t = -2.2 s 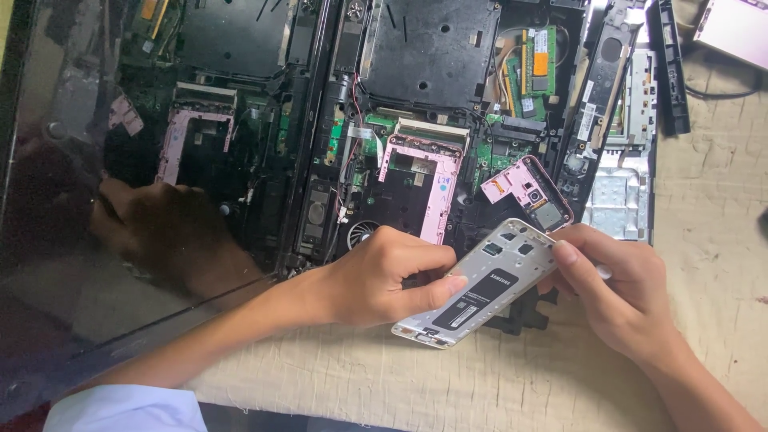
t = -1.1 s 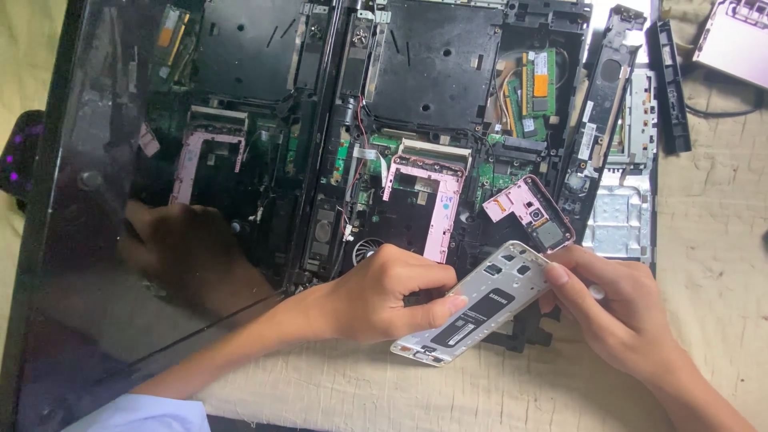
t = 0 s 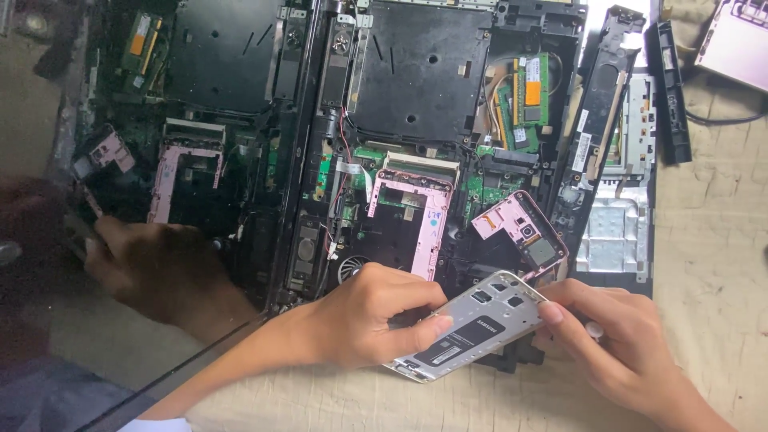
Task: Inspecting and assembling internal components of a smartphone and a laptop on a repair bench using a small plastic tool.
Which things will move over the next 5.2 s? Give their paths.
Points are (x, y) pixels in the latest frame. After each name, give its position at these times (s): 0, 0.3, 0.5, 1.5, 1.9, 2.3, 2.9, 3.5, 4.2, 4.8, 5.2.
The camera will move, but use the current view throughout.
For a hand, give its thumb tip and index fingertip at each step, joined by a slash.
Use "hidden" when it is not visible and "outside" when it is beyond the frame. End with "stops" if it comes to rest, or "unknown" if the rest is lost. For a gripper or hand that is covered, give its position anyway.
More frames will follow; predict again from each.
Samsung smartphone chassis with battery: (468, 326) (469, 326) (468, 326) (468, 326) (468, 298) (449, 254) (452, 265) (465, 293) (473, 308) stops
small white pen-shaped tool: (592, 330) (591, 329) (590, 329) (589, 329) (584, 324) (568, 322) (565, 327) (552, 353) stops
left hand: (443, 322)/(426, 325) (443, 318)/(437, 321) (442, 317)/(443, 317) (443, 318)/(437, 320) (434, 288)/(439, 295) (420, 262)/(430, 233) (417, 262)/(429, 220) (424, 286)/(439, 230) (432, 307)/(452, 248) (436, 310)/(454, 251) (438, 312)/(460, 256)
right hand: (549, 308)/(534, 317) (548, 308)/(535, 318) (547, 307)/(534, 317) (546, 309)/(533, 319) (539, 313)/(515, 310) (526, 320)/(500, 314) (521, 320)/(498, 310) (504, 350)/(485, 345) (505, 355)/(488, 356) stops

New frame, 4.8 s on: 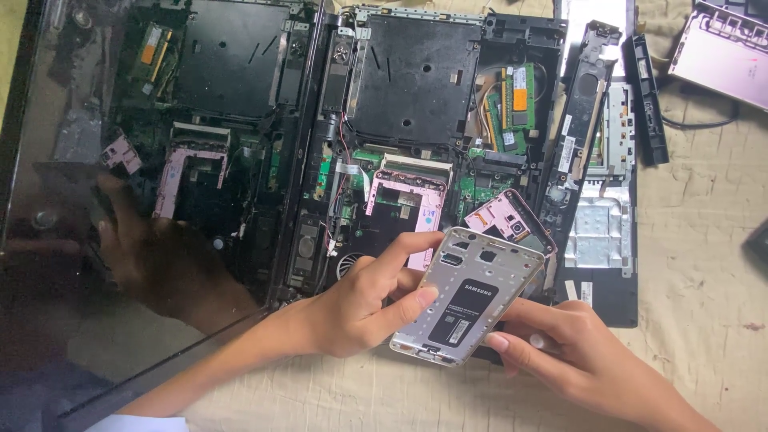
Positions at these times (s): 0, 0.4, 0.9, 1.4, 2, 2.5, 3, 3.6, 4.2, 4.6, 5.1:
Samsung smartphone chassis with battery: (467, 296) (465, 300) (465, 302) (476, 309) (493, 327) (490, 328) (490, 334) (484, 307) (473, 334) (464, 333) (458, 324)
small white pen-shaped tool: (540, 342) (541, 341) (543, 335) (554, 333) (580, 328) (577, 331) (572, 323) (569, 313) (557, 332) (549, 336) (544, 319)
left hand: (429, 296)/(447, 242) (432, 298)/(452, 246) (432, 302)/(458, 253) (436, 307)/(462, 263) (431, 307)/(450, 282) (430, 307)/(447, 293) (427, 315)/(448, 301) (431, 313)/(458, 253) (434, 322)/(459, 282) (435, 313)/(452, 292) (431, 309)/(435, 300)
right hand: (494, 340)/(482, 345) (497, 337)/(483, 343) (501, 327)/(493, 346) (512, 321)/(504, 350) (534, 319)/(543, 366) (529, 322)/(547, 375) (530, 310)/(545, 356) (528, 296)/(530, 334) (514, 314)/(525, 353) (508, 322)/(516, 354) (492, 317)/(513, 350)

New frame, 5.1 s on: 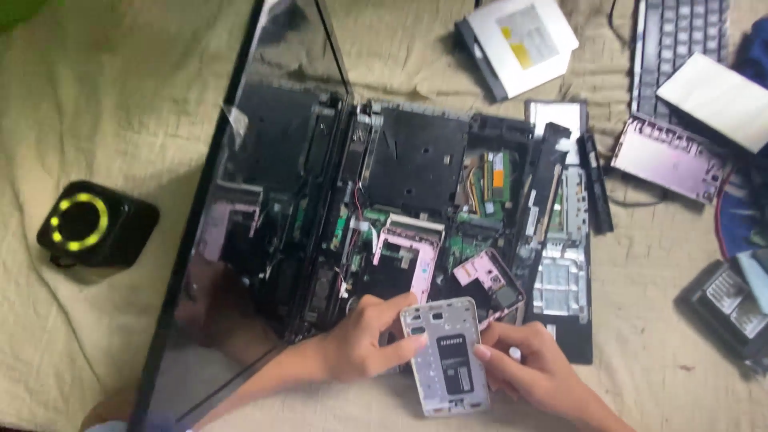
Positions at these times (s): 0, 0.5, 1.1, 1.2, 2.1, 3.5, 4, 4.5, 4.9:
Samsung smartphone chassis with battery: (445, 356) (452, 366) (463, 372) (464, 369) (472, 377) (460, 318) (401, 291) (460, 293) (473, 277)
left hand: (424, 343)/(427, 336) (434, 353)/(430, 350) (432, 354)/(430, 366) (431, 355)/(430, 370) (424, 337)/(430, 362) (441, 297)/(466, 284) (415, 312)/(407, 307) (438, 346)/(473, 355) (432, 345)/(448, 352)
right hand: (473, 351)/(489, 380) (480, 361)/(487, 385) (490, 356)/(488, 378) (490, 360)/(489, 382) (496, 350)/(490, 382) (485, 276)/(506, 317) (477, 292)/(460, 254) (517, 278)/(520, 310) (517, 252)/(525, 282)

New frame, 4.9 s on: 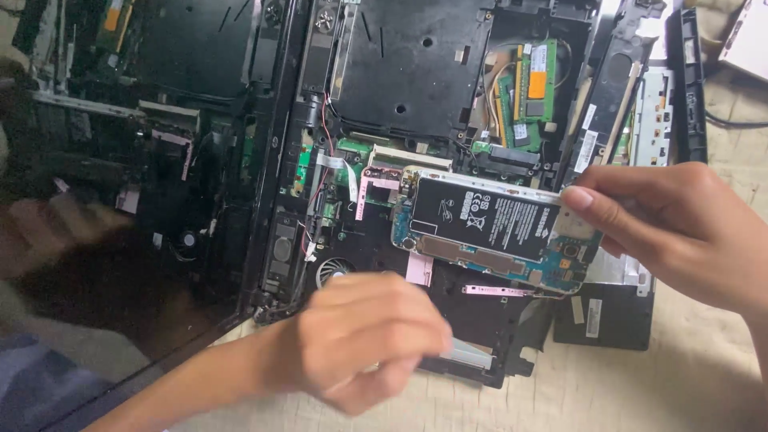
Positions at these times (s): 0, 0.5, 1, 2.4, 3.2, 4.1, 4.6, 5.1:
Samsung smartphone chassis with battery: (494, 230) (486, 217) (492, 219) (485, 212) stops
small white pen-shaped tool: hidden (760, 166) (656, 249) (626, 242) (629, 226) hidden hidden hidden
left hand: (428, 347)/(453, 355) (430, 281)/(462, 239) (434, 285)/(470, 246) (443, 297)/(478, 255) stops
right hand: (565, 198)/(571, 239) (683, 161)/(650, 161) (612, 260)/(605, 252) (580, 234)/(575, 211) (588, 215)/(580, 205) (584, 236)/(547, 192) (586, 239)/(548, 193) (577, 234)/(548, 206)

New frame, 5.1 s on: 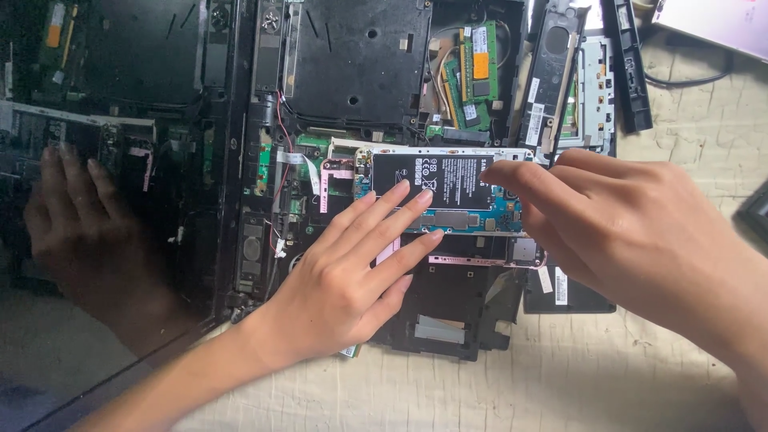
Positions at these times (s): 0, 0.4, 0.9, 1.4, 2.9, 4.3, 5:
small white pen-shaped tool: hidden hidden hidden hidden hidden (554, 202) (539, 162)
right hand: (532, 204)/(502, 179) (530, 208)/(498, 185) (515, 202)/(520, 176) (536, 197)/(512, 177) (530, 208)/(507, 184) (549, 206)/(522, 190) (540, 211)/(541, 195)

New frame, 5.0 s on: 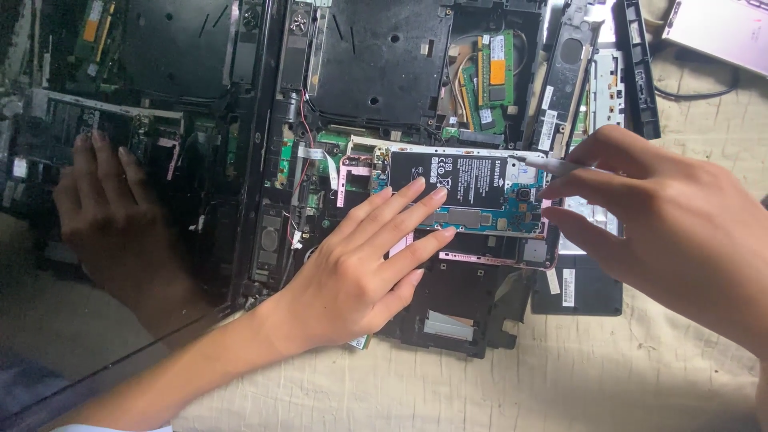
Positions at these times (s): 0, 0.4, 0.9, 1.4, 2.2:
small white pen-shaped tool: (552, 166) (532, 177) (544, 170) (523, 162) (535, 176)
right hand: (552, 212)/(552, 198) (539, 221)/(537, 209) (545, 211)/(545, 199) (560, 216)/(547, 189) (587, 222)/(540, 190)

